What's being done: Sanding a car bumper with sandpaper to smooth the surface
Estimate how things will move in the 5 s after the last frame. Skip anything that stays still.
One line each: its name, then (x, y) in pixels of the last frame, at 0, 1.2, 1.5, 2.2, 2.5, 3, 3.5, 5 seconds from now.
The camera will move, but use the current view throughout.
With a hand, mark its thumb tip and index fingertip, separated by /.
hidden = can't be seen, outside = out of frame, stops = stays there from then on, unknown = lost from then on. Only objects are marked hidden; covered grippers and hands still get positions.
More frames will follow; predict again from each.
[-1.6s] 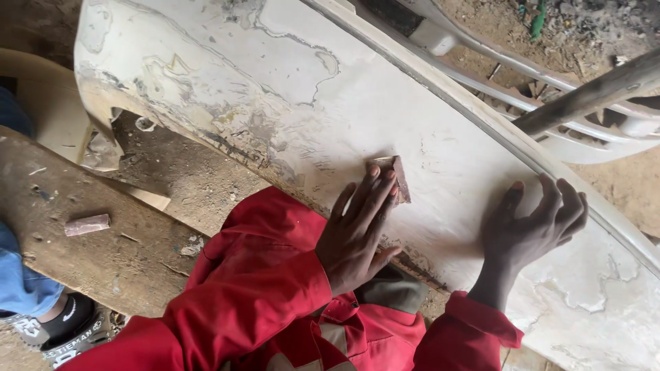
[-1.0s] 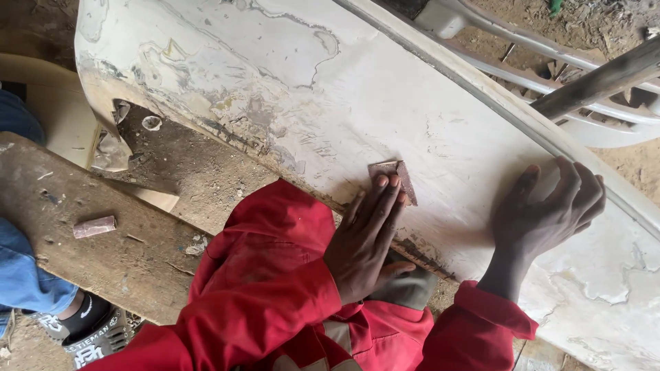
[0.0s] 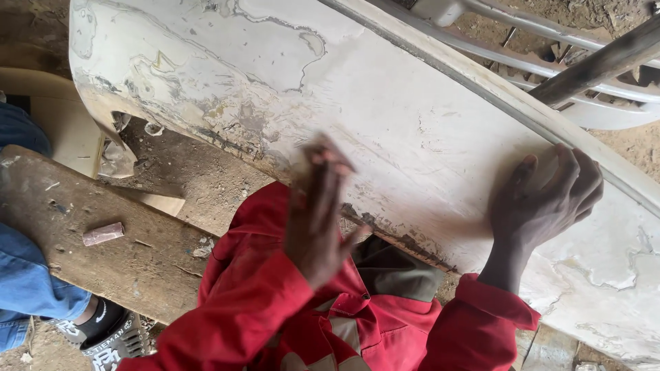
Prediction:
folded reddish-brown sandpaper: (328, 158) (303, 142) (389, 200) (416, 213) (336, 172) (419, 208) (394, 199) (373, 181)
left hand: (368, 229)/(338, 169) (349, 200)/(314, 149) (413, 266)/(398, 211) (425, 274)/(426, 225) (360, 237)/(347, 189) (421, 261)/(424, 218) (414, 271)/(404, 216) (389, 239)/(383, 191)

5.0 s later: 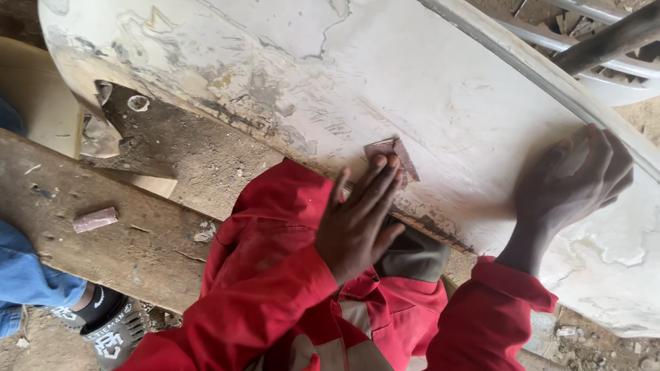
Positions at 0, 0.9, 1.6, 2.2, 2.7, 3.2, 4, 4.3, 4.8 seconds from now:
folded reddish-brown sandpaper: (391, 163) (322, 62) (323, 62) (357, 85) (399, 119) (430, 134) (326, 84) (394, 124) (342, 86)
left hand: (407, 223)/(401, 173) (356, 133)/(327, 73) (354, 128)/(332, 74) (381, 160)/(364, 103) (416, 190)/(405, 135) (440, 200)/(437, 147) (357, 154)/(335, 101) (411, 197)/(402, 148) (375, 163)/(354, 107)

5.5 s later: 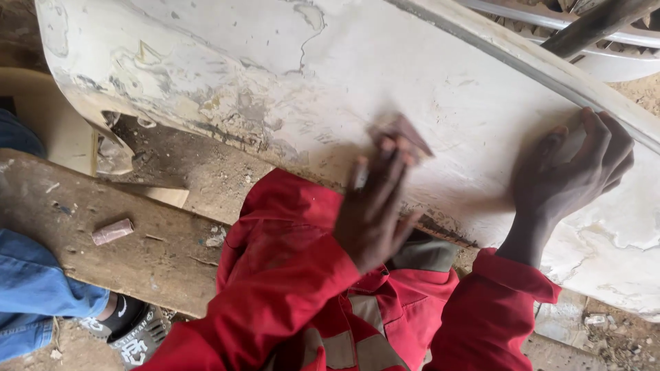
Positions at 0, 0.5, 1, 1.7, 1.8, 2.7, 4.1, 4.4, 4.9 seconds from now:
folded reddish-brown sandpaper: (400, 141) (347, 102) (313, 88) (371, 104) (427, 136) (348, 71) (406, 118) (308, 63) (340, 80)
left hand: (423, 211)/(407, 156) (383, 176)/(359, 122) (364, 155)/(325, 105) (402, 182)/(383, 132) (442, 213)/(435, 156) (380, 141)/(358, 85) (438, 202)/(415, 135) (352, 131)/(319, 77) (380, 163)/(347, 104)

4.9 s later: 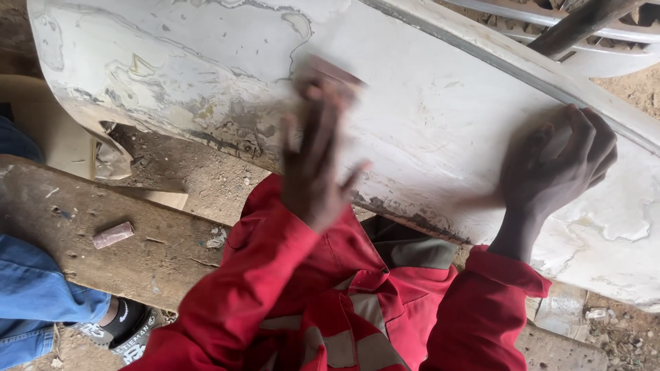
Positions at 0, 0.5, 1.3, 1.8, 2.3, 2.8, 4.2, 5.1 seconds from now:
folded reddish-brown sandpaper: (329, 83) (381, 126) (298, 82) (328, 110) (359, 137) (368, 147) (380, 137) (372, 105)
left hand: (372, 164)/(337, 107) (405, 199)/(388, 142) (346, 154)/(309, 101) (369, 182)/(341, 128) (397, 204)/(369, 150) (408, 223)/(380, 165) (414, 217)/(388, 159) (404, 186)/(384, 130)

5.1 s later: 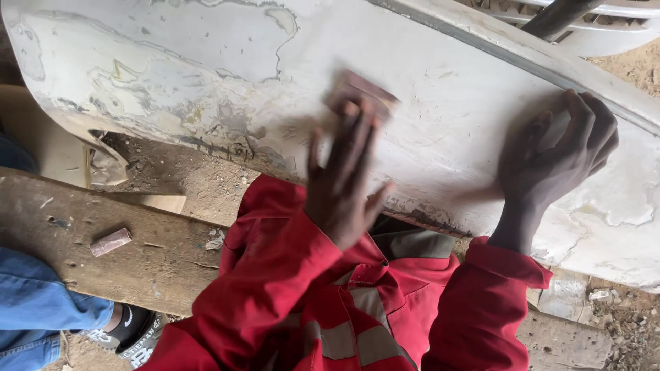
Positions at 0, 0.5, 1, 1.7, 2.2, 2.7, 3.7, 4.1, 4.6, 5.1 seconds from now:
folded reddish-brown sandpaper: (361, 99) (316, 59) (356, 77) (343, 58) (380, 107) (386, 131) (394, 130) (401, 107) (405, 117) (417, 126)
left hand: (397, 180)/(374, 124) (356, 129)/(331, 73) (380, 153)/(366, 104) (361, 125)/(356, 74) (379, 144)/(396, 101) (387, 179)/(402, 143) (401, 188)/(413, 142) (410, 167)/(421, 117) (421, 181)/(428, 127) (432, 194)/(438, 136)
right hand: (552, 112)/(562, 97) (549, 113)/(561, 98) (549, 114)/(563, 97) (548, 113)/(562, 98) (550, 113)/(565, 96) (546, 114)/(562, 98) (578, 68)/(588, 53) (576, 66)/(573, 65) (568, 59)/(569, 60) (566, 58)/(571, 56)

